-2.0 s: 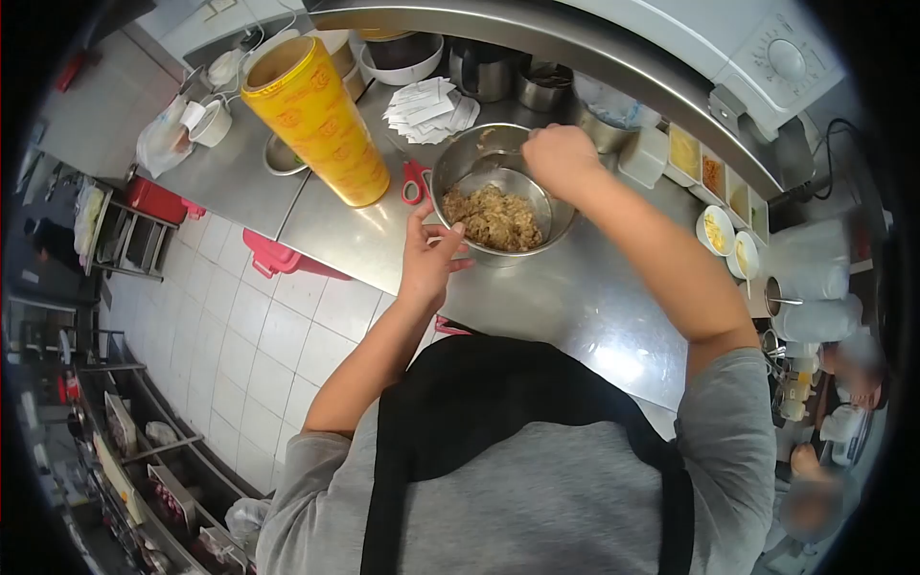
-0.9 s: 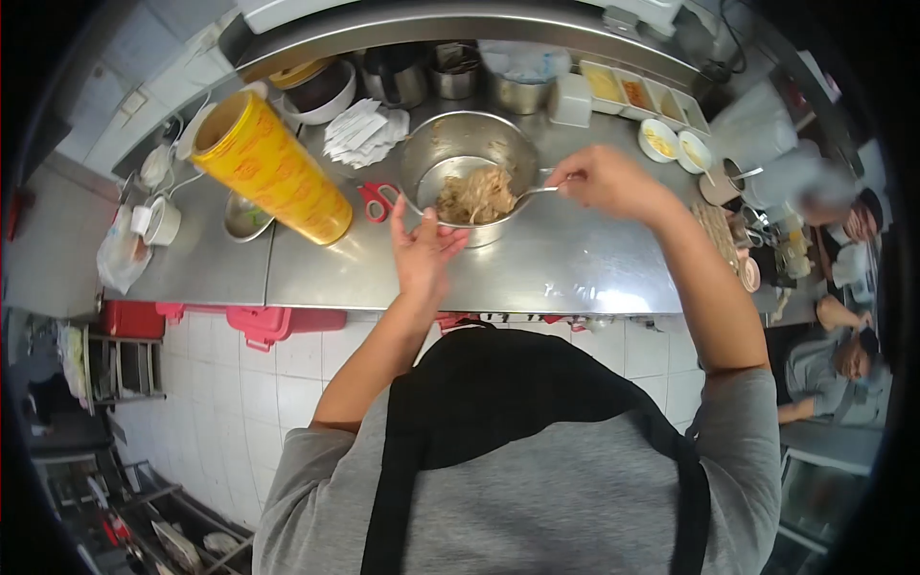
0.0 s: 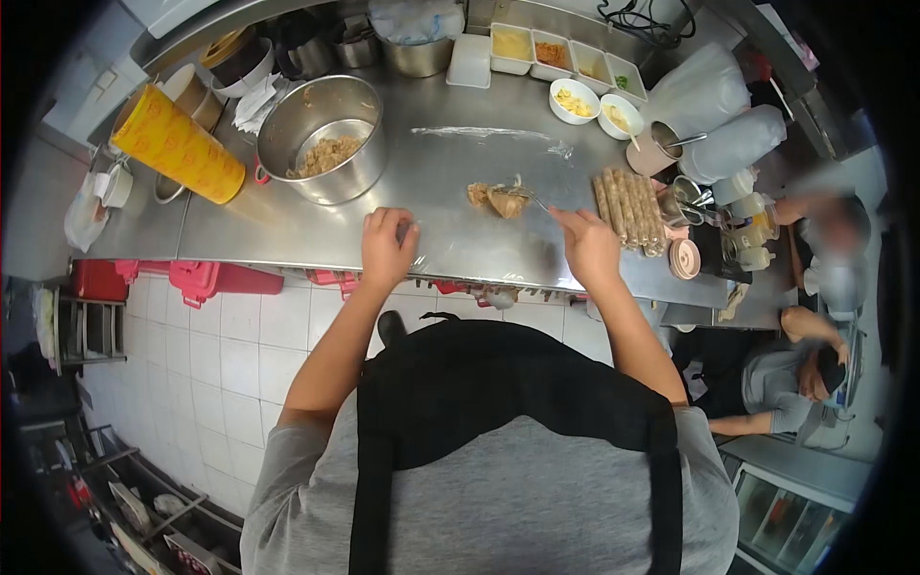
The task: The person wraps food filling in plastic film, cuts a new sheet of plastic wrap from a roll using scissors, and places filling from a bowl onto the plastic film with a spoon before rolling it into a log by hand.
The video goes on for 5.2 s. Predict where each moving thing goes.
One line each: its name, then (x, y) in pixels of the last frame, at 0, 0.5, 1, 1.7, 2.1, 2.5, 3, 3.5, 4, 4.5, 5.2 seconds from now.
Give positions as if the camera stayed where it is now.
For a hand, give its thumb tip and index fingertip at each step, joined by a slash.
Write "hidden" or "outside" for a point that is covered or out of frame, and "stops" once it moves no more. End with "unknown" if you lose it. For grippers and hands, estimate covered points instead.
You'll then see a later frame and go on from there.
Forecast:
metal spoon: (535, 201) (546, 209) (563, 216) (539, 214) (551, 220) (533, 210) (543, 222) (541, 213) (541, 218) (510, 225) (558, 203)
right hand: (568, 226)/(554, 209) (582, 226)/(569, 215) (590, 240)/(578, 228) (566, 239)/(550, 224) (578, 244)/(564, 230) (555, 230)/(541, 220) (571, 237)/(560, 229) (574, 225)/(562, 216) (574, 233)/(562, 225) (539, 230)/(527, 223) (587, 229)/(577, 222)

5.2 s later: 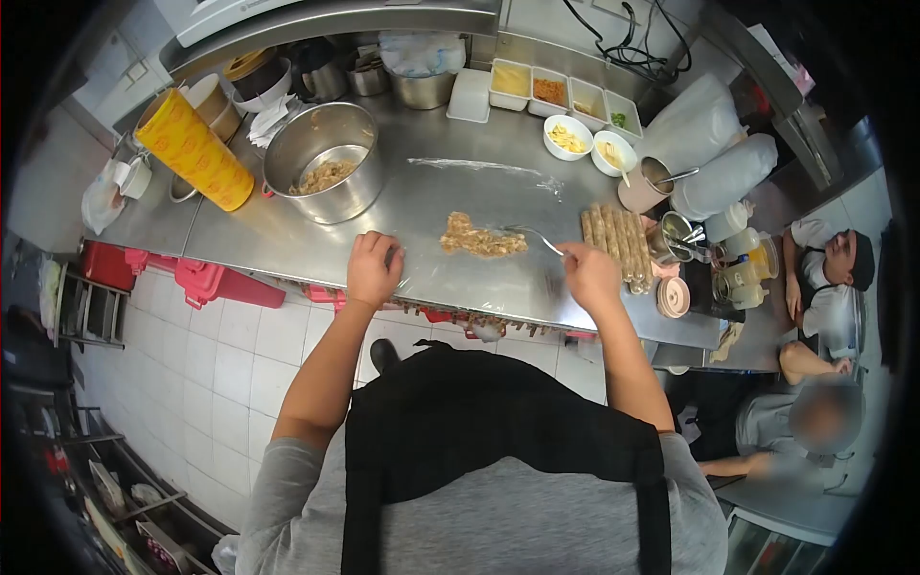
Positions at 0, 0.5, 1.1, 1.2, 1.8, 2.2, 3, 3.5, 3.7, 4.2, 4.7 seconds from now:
metal spoon: (538, 236) (517, 243) (486, 193) (488, 212) (340, 137) (475, 200) (510, 246) (513, 251) (512, 253) (497, 243) (512, 249)
right hand: (565, 262)/(556, 255) (544, 256)/(533, 249) (518, 203)/(510, 200) (515, 211)/(506, 209) (378, 149)/(352, 139) (511, 217)/(492, 208) (548, 275)/(531, 262) (549, 277)/(532, 264) (550, 276)/(533, 264) (528, 263)/(512, 252) (543, 274)/(528, 263)

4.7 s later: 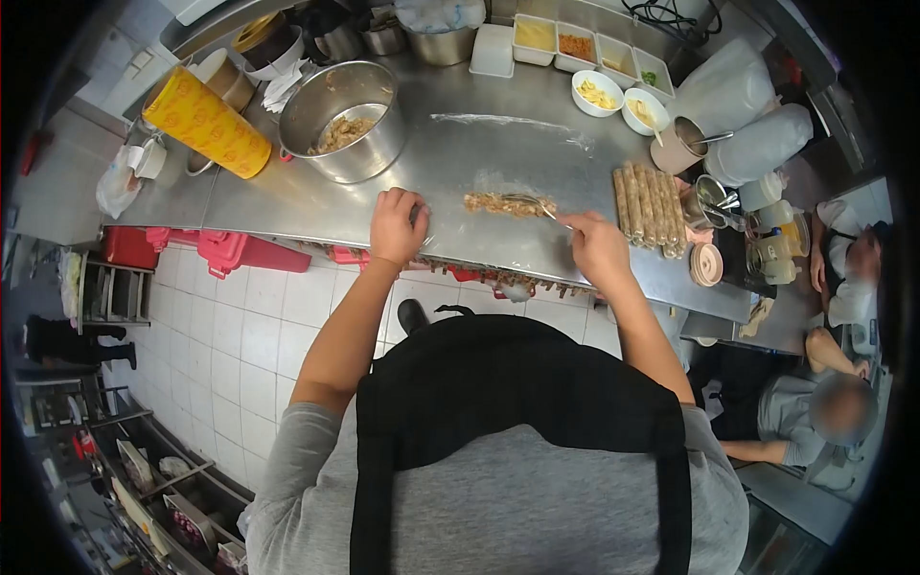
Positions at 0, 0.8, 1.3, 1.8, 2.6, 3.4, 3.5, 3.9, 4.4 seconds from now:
metal spoon: (542, 206) (564, 217) (578, 212) (500, 207) (342, 131) (369, 115) stops
left hand: (425, 210)/(421, 204) (425, 209)/(420, 205) (425, 209)/(421, 204) (424, 209)/(420, 204) (416, 215)/(409, 198) (461, 232)/(460, 220) (462, 237)/(459, 216) (462, 238)/(461, 224) (443, 226)/(446, 218)
right hand: (575, 232)/(559, 219) (598, 243)/(582, 231) (609, 238)/(593, 224) (547, 229)/(529, 217) (354, 123)/(353, 121) (516, 267)/(527, 249) (536, 259)/(545, 251) (505, 254)/(519, 234) (539, 255)/(543, 250)

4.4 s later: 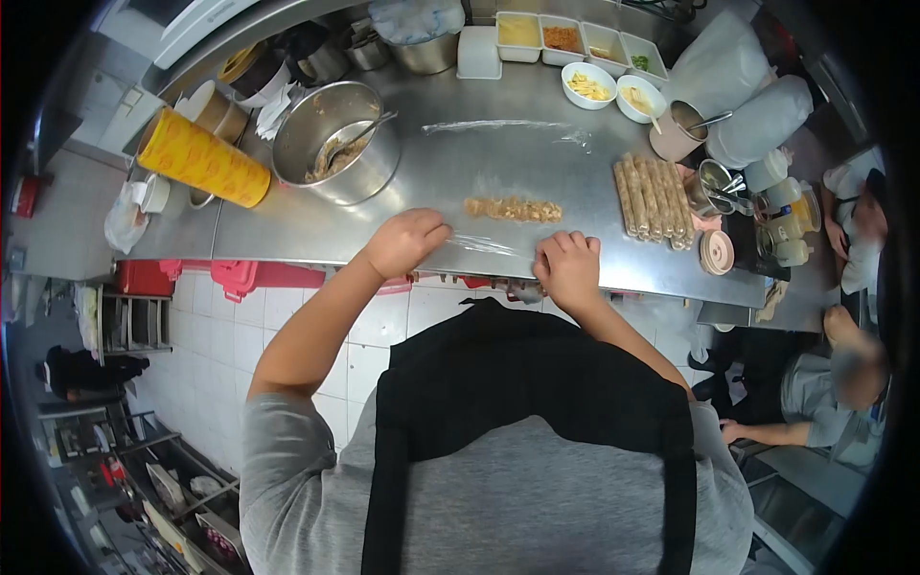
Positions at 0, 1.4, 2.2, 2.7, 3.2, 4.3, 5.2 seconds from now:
clear plastic film sheet: (507, 196) (509, 169) (507, 168) (508, 166) (510, 167) (507, 158) (509, 130)
portion of brown filling: (513, 210) (517, 205) (506, 205) (516, 203) (529, 204) (510, 181) (511, 137)
left hand: (442, 242)/(444, 234) (508, 207)/(512, 178) (493, 214)/(497, 184) (489, 212)/(495, 183) (499, 208)/(508, 179) (492, 170)/(491, 161) (482, 103)/(477, 98)
right hand: (543, 260)/(546, 255) (522, 200)/(520, 179) (520, 207)/(514, 184) (539, 209)/(533, 161) (551, 201)/(546, 163) (523, 170)/(514, 156) (531, 108)/(526, 97)

